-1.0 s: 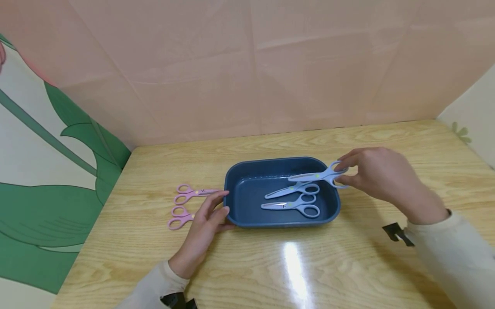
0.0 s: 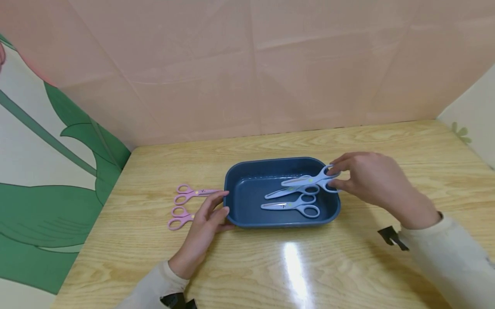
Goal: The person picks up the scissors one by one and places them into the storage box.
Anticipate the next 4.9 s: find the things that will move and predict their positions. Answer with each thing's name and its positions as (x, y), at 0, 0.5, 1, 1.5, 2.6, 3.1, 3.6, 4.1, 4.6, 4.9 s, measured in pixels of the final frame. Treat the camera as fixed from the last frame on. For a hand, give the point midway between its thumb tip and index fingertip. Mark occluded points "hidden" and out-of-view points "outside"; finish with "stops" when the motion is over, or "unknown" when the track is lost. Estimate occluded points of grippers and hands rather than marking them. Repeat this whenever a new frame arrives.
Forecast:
light blue scissors: (314, 180) (311, 183) (308, 186) (305, 187) (303, 187) (303, 187) (302, 187) (292, 186) stops
right hand: (338, 184) (335, 187) (332, 190) (330, 191) (327, 190) (327, 190) (326, 191) (326, 183) (334, 171) (332, 169)

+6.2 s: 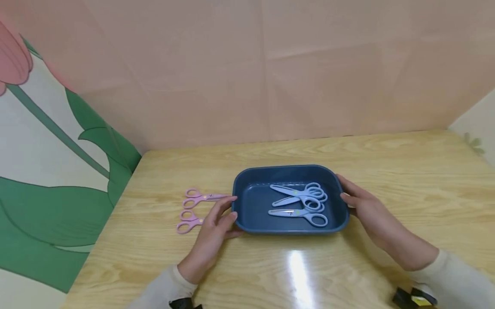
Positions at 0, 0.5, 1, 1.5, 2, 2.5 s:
left hand: (246, 204) (246, 204) (245, 206) (245, 206) (235, 199) (221, 193)

